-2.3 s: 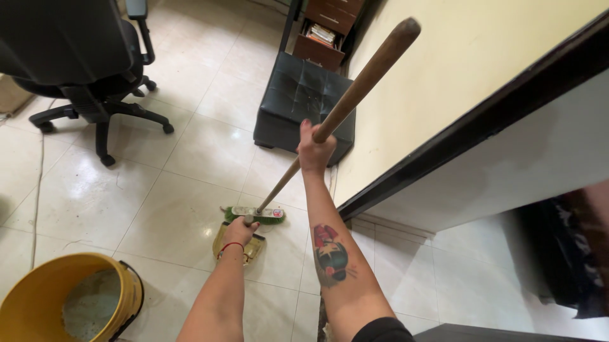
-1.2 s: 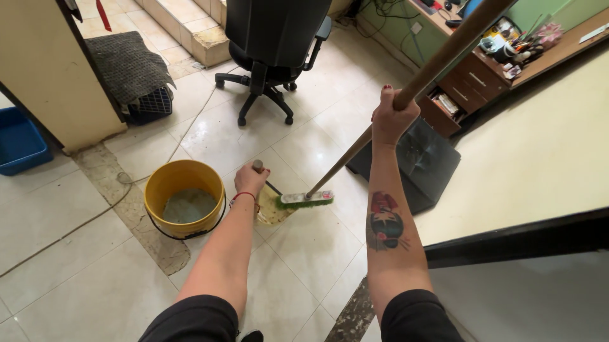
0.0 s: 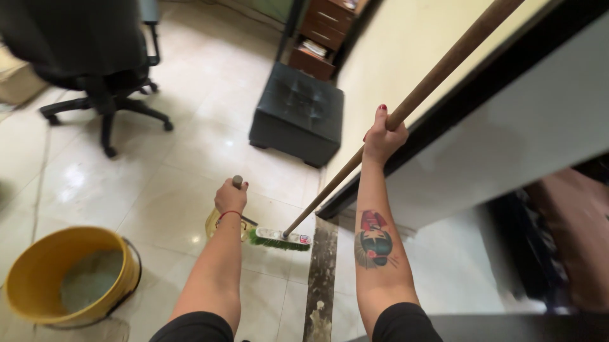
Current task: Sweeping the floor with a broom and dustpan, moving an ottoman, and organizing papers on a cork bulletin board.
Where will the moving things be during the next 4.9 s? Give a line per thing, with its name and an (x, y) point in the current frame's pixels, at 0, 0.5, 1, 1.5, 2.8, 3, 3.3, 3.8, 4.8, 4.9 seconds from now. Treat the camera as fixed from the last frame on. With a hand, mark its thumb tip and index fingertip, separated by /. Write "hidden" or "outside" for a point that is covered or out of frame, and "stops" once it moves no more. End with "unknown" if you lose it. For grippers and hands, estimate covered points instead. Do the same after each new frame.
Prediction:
green broom with wooden handle: (348, 168) (380, 206) (388, 267) (383, 326) outside outside outside (396, 305) (331, 177) (331, 168)
yellow long-handled dustpan: (221, 220) (242, 209) (248, 223) (281, 254) (317, 294) (318, 300) (313, 297) stops
left hand: (246, 183)/(237, 184) (268, 187)/(258, 190) (284, 200)/(276, 206) (322, 234)/(314, 234) (387, 326)/(386, 318) (390, 330)/(388, 321) (369, 317)/(368, 313) (366, 306)/(369, 293) (322, 187)/(322, 186) (324, 177)/(322, 176)
right hand: (383, 106)/(377, 121) (451, 154)/(439, 165) (475, 227)/(459, 237) (469, 300)/(452, 310) outside outside outside (473, 310)/(453, 310) (377, 148)/(369, 157) (377, 133)/(367, 142)

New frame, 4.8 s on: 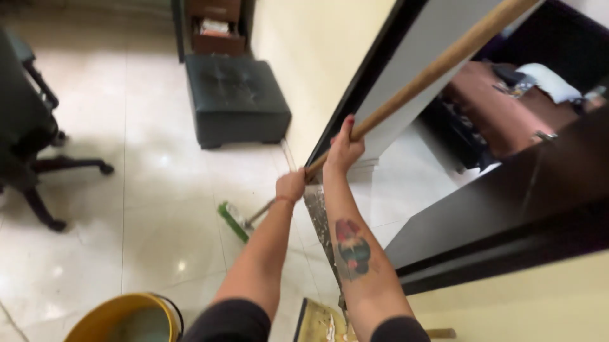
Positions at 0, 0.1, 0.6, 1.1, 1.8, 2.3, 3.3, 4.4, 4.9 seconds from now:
green broom with wooden handle: (314, 167) (310, 158) (295, 96) (315, 82) (363, 192) stops
left hand: (304, 178)/(303, 177) (300, 168)/(297, 167) (288, 114)/(286, 113) (310, 92)/(309, 86) (278, 73)/(277, 58) (229, 66)/(227, 52) (207, 107)/(207, 98) (207, 114)/(208, 100) (208, 112)/(207, 103)
right hand: (351, 120)/(344, 131) (344, 105)/(336, 117) (318, 43)/(313, 59) (326, 53)/(324, 66) (291, 49)/(309, 49) (237, 46)/(248, 40) (214, 101)/(215, 92) (213, 119)/(211, 100) (216, 118)/(215, 101)

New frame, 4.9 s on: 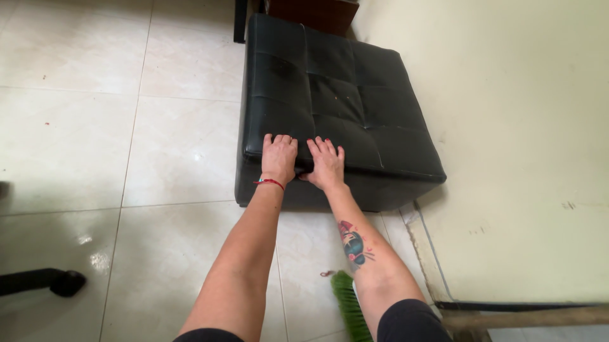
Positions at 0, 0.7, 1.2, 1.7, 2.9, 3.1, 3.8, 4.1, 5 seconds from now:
left hand: (289, 168)/(293, 144) (312, 195)/(309, 146) (310, 191)/(307, 137) (284, 179)/(273, 133) (260, 126)/(225, 102) (244, 118)/(195, 98) (245, 123)/(191, 117) (248, 129)/(194, 122) (187, 155)/(127, 153)
right hand: (303, 181)/(310, 140) (354, 166)/(369, 152) (381, 158)/(415, 151) (361, 157)/(394, 146) (371, 166)/(402, 150) (374, 167)/(404, 151) (384, 167)/(414, 151) (389, 174)/(419, 157) (353, 183)/(384, 159)

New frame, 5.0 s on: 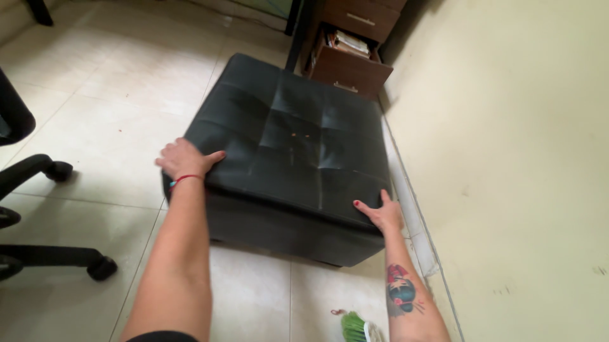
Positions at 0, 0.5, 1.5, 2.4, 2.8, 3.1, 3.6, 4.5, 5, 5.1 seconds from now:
left hand: (224, 154)/(180, 145) (203, 134)/(190, 120) (211, 135)/(187, 122) (165, 118)/(146, 107) (163, 106)/(144, 103) (250, 131)/(239, 120) (253, 131)/(242, 120) (252, 141)/(241, 122) (262, 131)/(248, 117) (269, 132)/(258, 121)
right hand: (354, 202)/(386, 187) (340, 205)/(362, 173) (305, 210)/(314, 162) (250, 170)/(258, 132) (243, 166)/(251, 128) (247, 168)/(253, 132) (244, 167)/(256, 131) (243, 162)/(250, 130) (253, 156)/(275, 135) (253, 155)/(271, 139)

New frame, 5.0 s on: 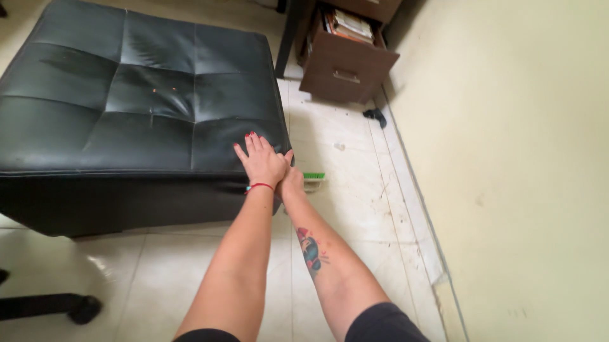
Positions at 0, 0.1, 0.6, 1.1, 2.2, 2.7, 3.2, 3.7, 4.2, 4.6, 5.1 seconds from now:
green and white scrub brush: (312, 181) (312, 181) (312, 181) (312, 181) (335, 187) (269, 146) (220, 116) stops
left hand: (281, 150)/(261, 133) (290, 152)/(274, 137) (314, 164)/(300, 151) (315, 156)/(306, 146) (306, 160)/(301, 146) (247, 194)/(227, 155) (228, 189)/(212, 153) (238, 181)/(235, 158) (372, 116)/(398, 17) unknown
right hand: (270, 176)/(293, 147) (271, 175)/(289, 153) (282, 196)/(300, 154) (312, 205)/(314, 195) (323, 199)/(319, 190) (272, 160)/(265, 152) (233, 174)/(242, 143) (248, 178)/(245, 156) (381, 124)/(386, 107) outside unknown

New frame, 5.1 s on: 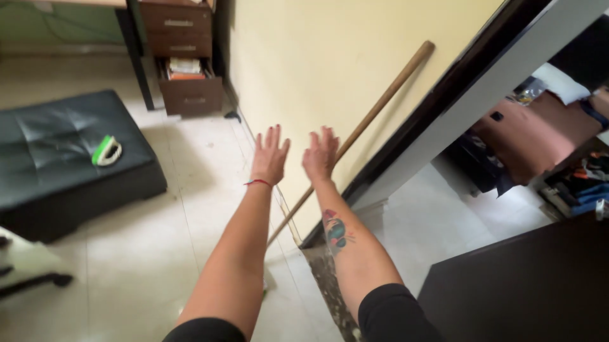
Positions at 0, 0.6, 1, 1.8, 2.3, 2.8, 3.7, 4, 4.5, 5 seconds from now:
green broom with wooden handle: (337, 158) (337, 173) (307, 164) (204, 80) (180, 98) (196, 72) (248, 71) (244, 86) (254, 77) (193, 104)
left hand: (277, 159)/(286, 137) (298, 191)/(306, 171) (283, 189)/(285, 169) (217, 109)/(209, 106) (196, 104)/(190, 97) (223, 72)/(218, 79) (276, 74)/(269, 82) (268, 89)/(258, 95) (278, 84)/(269, 92) (212, 104)/(209, 108)
right hand: (305, 148)/(310, 132) (341, 163)/(375, 146) (310, 123)/(313, 129) outside/(190, 7) (177, 85)/(181, 90) (203, 15)/(211, 30) (262, 9)/(268, 27) (257, 65)/(256, 70) (257, 21)/(267, 36) (207, 87)/(206, 93)

